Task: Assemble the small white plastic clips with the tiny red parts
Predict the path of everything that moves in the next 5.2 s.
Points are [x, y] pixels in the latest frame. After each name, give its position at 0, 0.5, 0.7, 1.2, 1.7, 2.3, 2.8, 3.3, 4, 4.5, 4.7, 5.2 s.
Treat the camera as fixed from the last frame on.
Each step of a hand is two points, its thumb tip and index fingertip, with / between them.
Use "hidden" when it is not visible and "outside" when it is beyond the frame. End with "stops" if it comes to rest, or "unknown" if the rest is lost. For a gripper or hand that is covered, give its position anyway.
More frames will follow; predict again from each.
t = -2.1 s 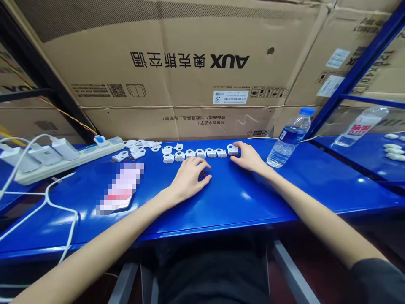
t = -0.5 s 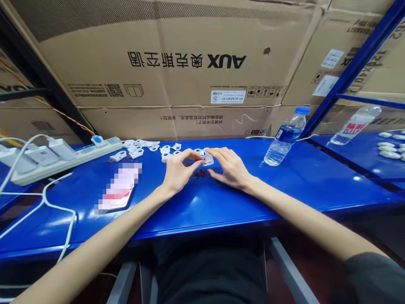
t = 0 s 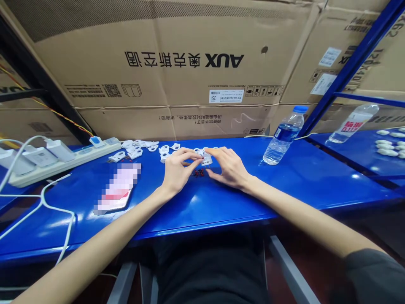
white plastic clip: [206, 158] [220, 144] [228, 146] [227, 151] hidden hidden hidden hidden hidden hidden hidden hidden
white plastic clip: [218, 152] [218, 152] [218, 152] [218, 152] [218, 153] [208, 155] stops
left hand: [203, 158]/[203, 159] [203, 170]/[203, 168] [204, 175]/[204, 171] [201, 171]/[202, 169] [201, 173]/[202, 174] [200, 158]/[201, 158] [199, 162]/[201, 165] [201, 164]/[201, 166] [200, 166]/[201, 166] [200, 164]/[202, 162] [199, 163]/[200, 164] [203, 162]/[202, 163]
right hand: [208, 168]/[202, 152] [220, 154]/[221, 138] [228, 153]/[228, 142] [225, 156]/[222, 147] [221, 157]/[219, 155] [214, 161]/[209, 158] [213, 162]/[208, 160] stops

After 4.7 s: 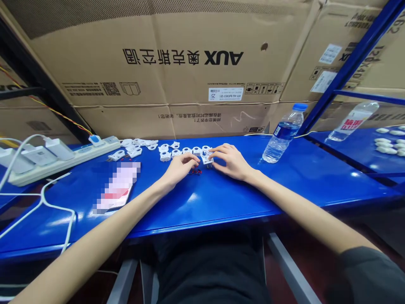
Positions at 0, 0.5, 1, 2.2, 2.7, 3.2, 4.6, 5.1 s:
white plastic clip: [207, 155] [207, 156] [206, 156] [203, 156] [218, 146] [217, 149] [219, 148] hidden
left hand: [198, 161]/[200, 162] [203, 160]/[202, 162] [203, 158]/[202, 159] [198, 158]/[196, 159] [202, 173]/[202, 172] [199, 170]/[202, 171] [197, 165]/[200, 165] [199, 163]/[200, 162]
right hand: [212, 163]/[208, 160] [212, 163]/[208, 160] [211, 162]/[207, 160] [209, 162]/[205, 160] [221, 148]/[221, 146] [221, 152]/[221, 150] [218, 153]/[215, 149] [212, 154]/[210, 153]

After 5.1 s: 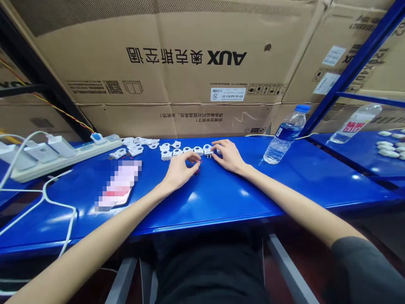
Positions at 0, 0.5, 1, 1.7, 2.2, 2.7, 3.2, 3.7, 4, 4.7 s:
white plastic clip: [197, 150] [197, 150] [197, 150] [197, 150] [197, 150] [197, 150] [197, 150] [198, 151] [196, 148] [211, 139]
left hand: [200, 163]/[201, 161] [202, 155]/[201, 154] [205, 156]/[202, 154] [203, 156]/[198, 156] [202, 169]/[199, 167] [202, 173]/[200, 169] [202, 172]/[199, 169] [199, 170]/[196, 168] [201, 166]/[194, 168] [196, 165]/[196, 166]
right hand: [213, 154]/[211, 152] [214, 159]/[210, 157] [212, 158]/[208, 157] [211, 159]/[207, 158] [215, 149]/[212, 146] [214, 152]/[213, 150] [213, 153]/[208, 148] [201, 155]/[200, 153] [201, 153]/[199, 151] [215, 142]/[213, 139]

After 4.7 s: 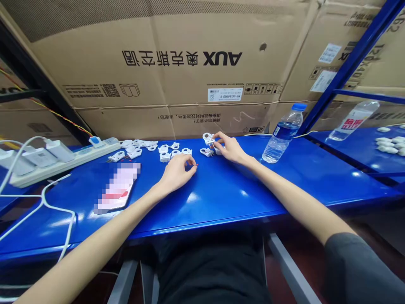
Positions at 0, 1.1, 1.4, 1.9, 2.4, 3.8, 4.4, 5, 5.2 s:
white plastic clip: [208, 139] [208, 144] [207, 144] [197, 144] [196, 149] stops
tiny red part: [196, 165] [196, 163] [195, 161] [190, 150] hidden hidden hidden hidden hidden
left hand: [195, 166]/[195, 167] [195, 165]/[195, 166] [194, 162]/[195, 163] [189, 152]/[191, 152] [191, 153]/[192, 152] [184, 157]/[186, 152] [185, 158]/[186, 156] stops
right hand: [214, 143]/[211, 140] [212, 147]/[210, 144] [212, 147]/[210, 144] [206, 150]/[200, 147] [204, 153]/[197, 150] [201, 153]/[200, 150] stops

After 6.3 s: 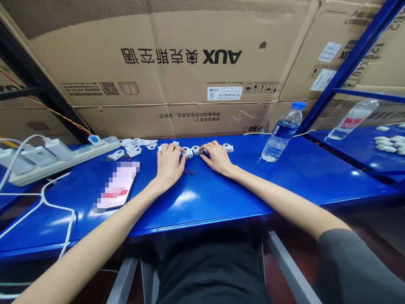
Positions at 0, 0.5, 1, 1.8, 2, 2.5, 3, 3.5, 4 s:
white plastic clip: [188, 152] [191, 148] [197, 153] [198, 152] [197, 152] stops
left hand: [184, 155]/[185, 154] [188, 153]/[188, 152] [193, 159]/[194, 153] [193, 163]/[192, 166] [191, 153]/[191, 156] [192, 152]/[192, 153] [192, 152]/[193, 153] [191, 150]/[191, 152] [190, 151]/[190, 152]
right hand: [202, 155]/[199, 152] [201, 157]/[198, 143] [203, 158]/[201, 154] [206, 157]/[201, 153] [205, 157]/[201, 153] [203, 158]/[198, 153] stops

